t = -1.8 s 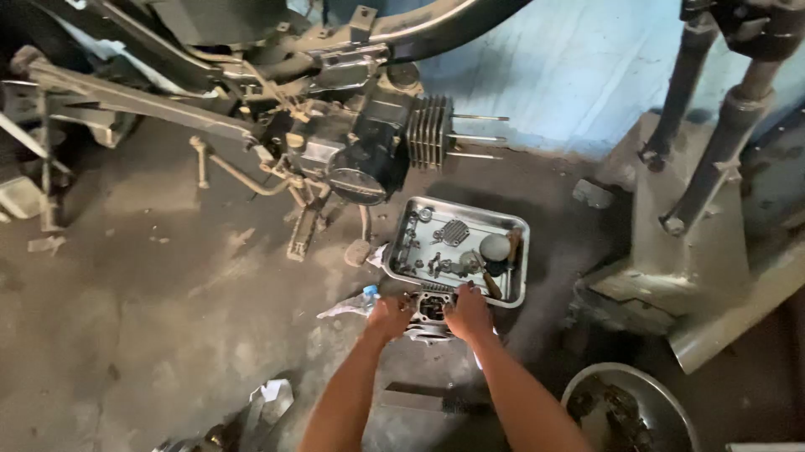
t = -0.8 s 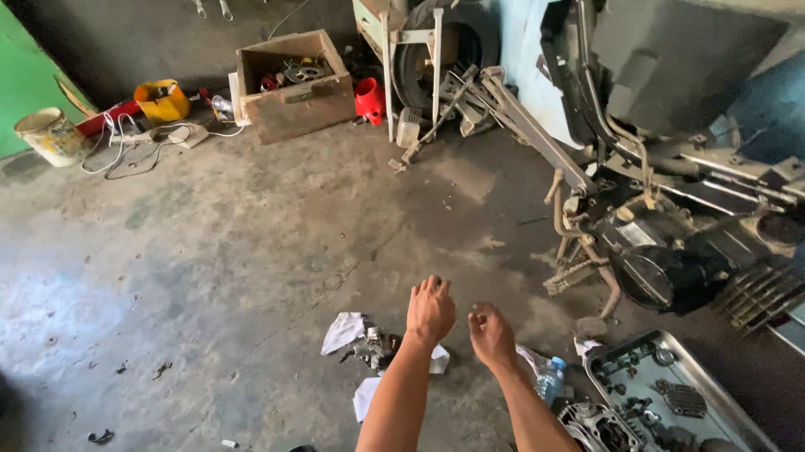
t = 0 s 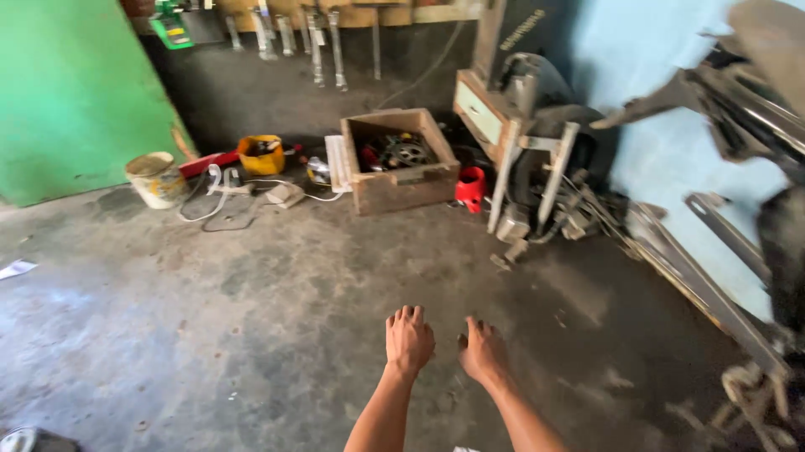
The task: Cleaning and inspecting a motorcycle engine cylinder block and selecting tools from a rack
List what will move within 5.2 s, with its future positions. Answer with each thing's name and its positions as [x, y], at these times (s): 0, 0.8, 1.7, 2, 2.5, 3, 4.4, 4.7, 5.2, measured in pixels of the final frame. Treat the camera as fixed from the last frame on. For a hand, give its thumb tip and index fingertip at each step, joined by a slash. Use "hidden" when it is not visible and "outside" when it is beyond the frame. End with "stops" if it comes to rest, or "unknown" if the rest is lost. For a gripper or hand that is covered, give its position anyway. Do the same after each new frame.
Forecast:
left hand: [422, 328]/[420, 315] [366, 276]/[358, 264] [296, 136]/[287, 119] [270, 113]/[262, 94] [272, 70]/[266, 58] [282, 74]/[275, 61] [324, 171]/[321, 158] [327, 164]/[323, 156] [327, 171]/[325, 163]
right hand: [463, 339]/[468, 323] [414, 282]/[420, 271] [355, 156]/[363, 149] [340, 128]/[348, 116] [326, 87]/[334, 83] [325, 82]/[332, 74] [354, 185]/[355, 179] [351, 173]/[352, 167] [352, 182]/[355, 176]

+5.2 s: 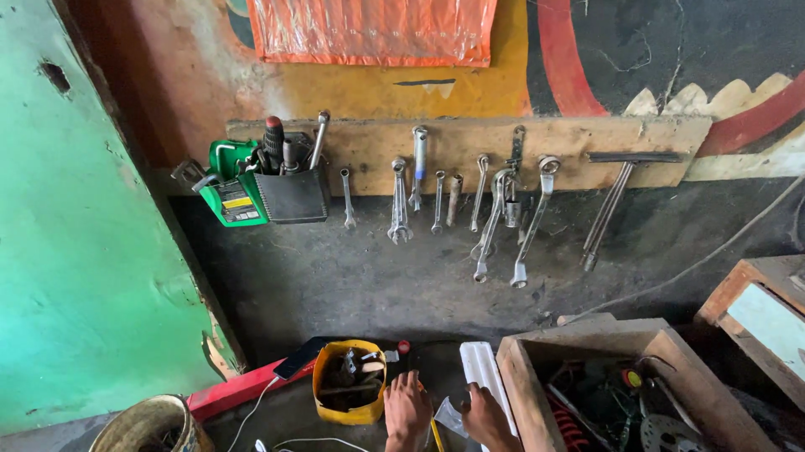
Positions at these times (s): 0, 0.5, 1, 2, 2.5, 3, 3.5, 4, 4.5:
bunch of silver wrenches: [399, 202] [399, 202] [399, 202] [399, 202] [399, 182] [401, 183] [396, 181] [395, 181] [403, 182]
left hand: [422, 394]/[417, 375] [462, 402]/[453, 384] [395, 389]/[383, 372] [402, 233]/[388, 225] [399, 210]/[396, 208] [393, 217]/[398, 207] [399, 214]/[393, 213] [393, 216]/[388, 214] [405, 213]/[405, 212]
right hand: [464, 406]/[467, 391] [496, 404]/[498, 396] [469, 393]/[469, 389] [453, 349]/[452, 333] [439, 287]/[444, 266] [439, 292]/[441, 272] [436, 296]/[440, 277] [437, 296]/[441, 276] [438, 288]/[443, 271]

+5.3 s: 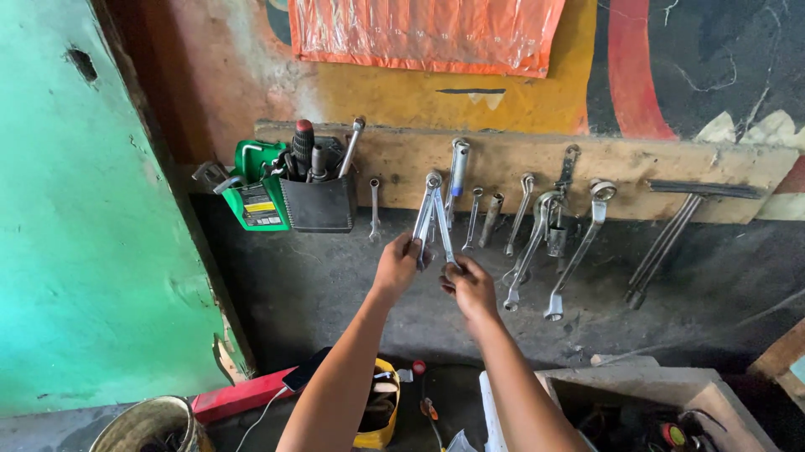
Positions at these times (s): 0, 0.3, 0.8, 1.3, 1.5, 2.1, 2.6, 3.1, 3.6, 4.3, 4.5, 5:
silver combination wrench: [443, 227] [443, 229] [441, 230] [472, 237] [484, 249] [488, 258] [480, 265] [477, 296] [493, 312] outside hidden hidden
left hand: [422, 241]/[428, 246] [423, 242]/[428, 246] [422, 244]/[428, 246] [420, 243]/[428, 244] [427, 247]/[432, 247] [423, 246]/[430, 246] [417, 235]/[420, 243] [428, 300]/[420, 293] [467, 297]/[472, 259] outside unknown
right hand: [452, 266]/[450, 259] [450, 268]/[450, 259] [449, 269]/[450, 254] [464, 274]/[468, 267] [471, 284]/[478, 278] [477, 290]/[483, 284] [471, 302]/[475, 292] [473, 329]/[468, 313] [503, 334]/[508, 338] outside unknown

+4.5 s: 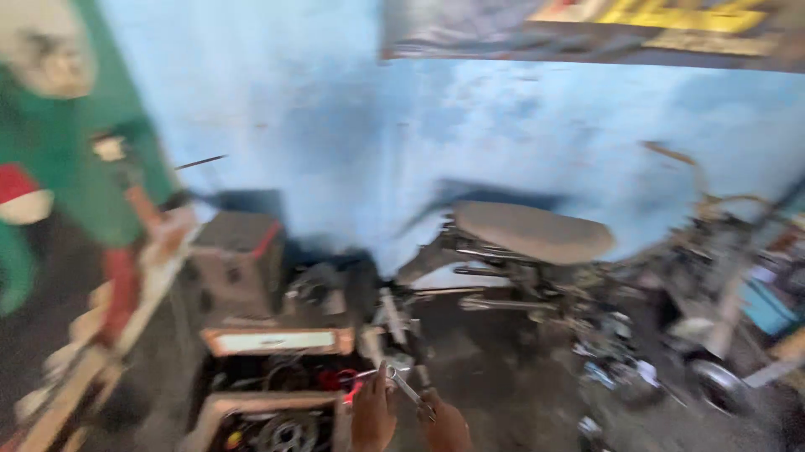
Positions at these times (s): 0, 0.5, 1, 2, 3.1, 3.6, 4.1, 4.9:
metal engine cylinder head: hidden [596, 332] [596, 332] [596, 332] [596, 332] [596, 332] [596, 332] [614, 345]
silver combination wrench: [409, 390] [570, 385] [691, 370] [713, 292] [649, 309] [639, 324] [638, 340] [658, 332]
left hand: [390, 394]/[383, 363] [548, 379]/[551, 356] [661, 359]/[668, 339] [685, 294]/[683, 279] [630, 332]/[624, 326] [611, 338]/[599, 331] [622, 341]/[610, 334] [634, 352]/[619, 315]
right hand: [421, 412]/[422, 399] [584, 414]/[585, 400] [703, 394]/[704, 388] [733, 306]/[727, 308] [669, 321]/[666, 319] [656, 331]/[653, 329] [656, 349]/[651, 344] [673, 340]/[668, 338]

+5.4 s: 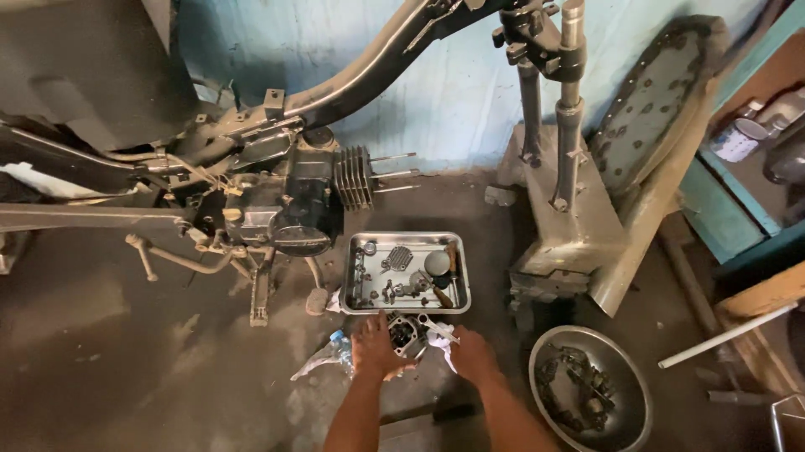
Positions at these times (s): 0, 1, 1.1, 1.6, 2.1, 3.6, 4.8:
metal engine cylinder head: [399, 338] [398, 361] [398, 362] [394, 360] [399, 352] [396, 341] [402, 338]
silver combination wrench: [441, 330] [447, 328] [446, 327] [446, 328] [444, 329] [427, 351] [430, 357]
left hand: [417, 366]/[377, 307] [392, 345]/[408, 326] [394, 345]/[408, 324] [394, 365]/[385, 323] [379, 395]/[404, 325] [404, 374]/[410, 329] [398, 380]/[388, 319]
right hand: [456, 346]/[456, 340] [461, 341]/[459, 338] [459, 341]/[461, 336] [459, 342]/[459, 340] [457, 344]/[456, 335] [438, 370]/[427, 346] [444, 382]/[442, 351]

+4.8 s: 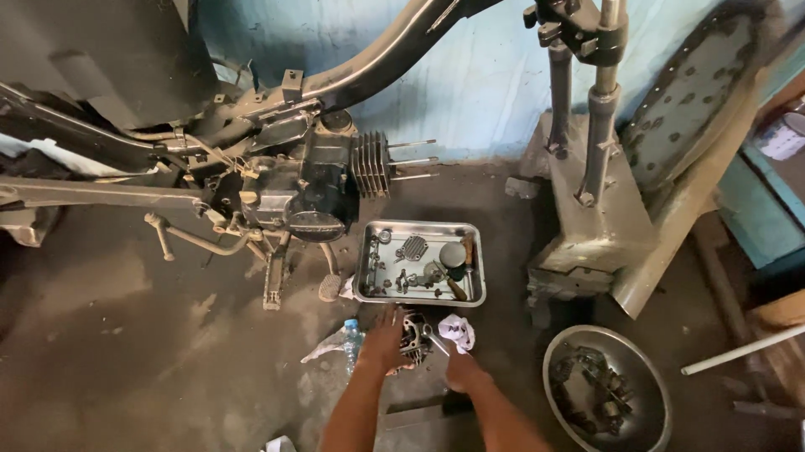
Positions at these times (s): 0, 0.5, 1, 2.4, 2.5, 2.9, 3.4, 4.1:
right hand: [453, 370]/[451, 339] [457, 370]/[454, 340] [451, 364]/[447, 345] [433, 368]/[442, 356] [441, 360]/[442, 351] [444, 352]/[445, 345] [440, 352]/[440, 352] [437, 353]/[439, 351]

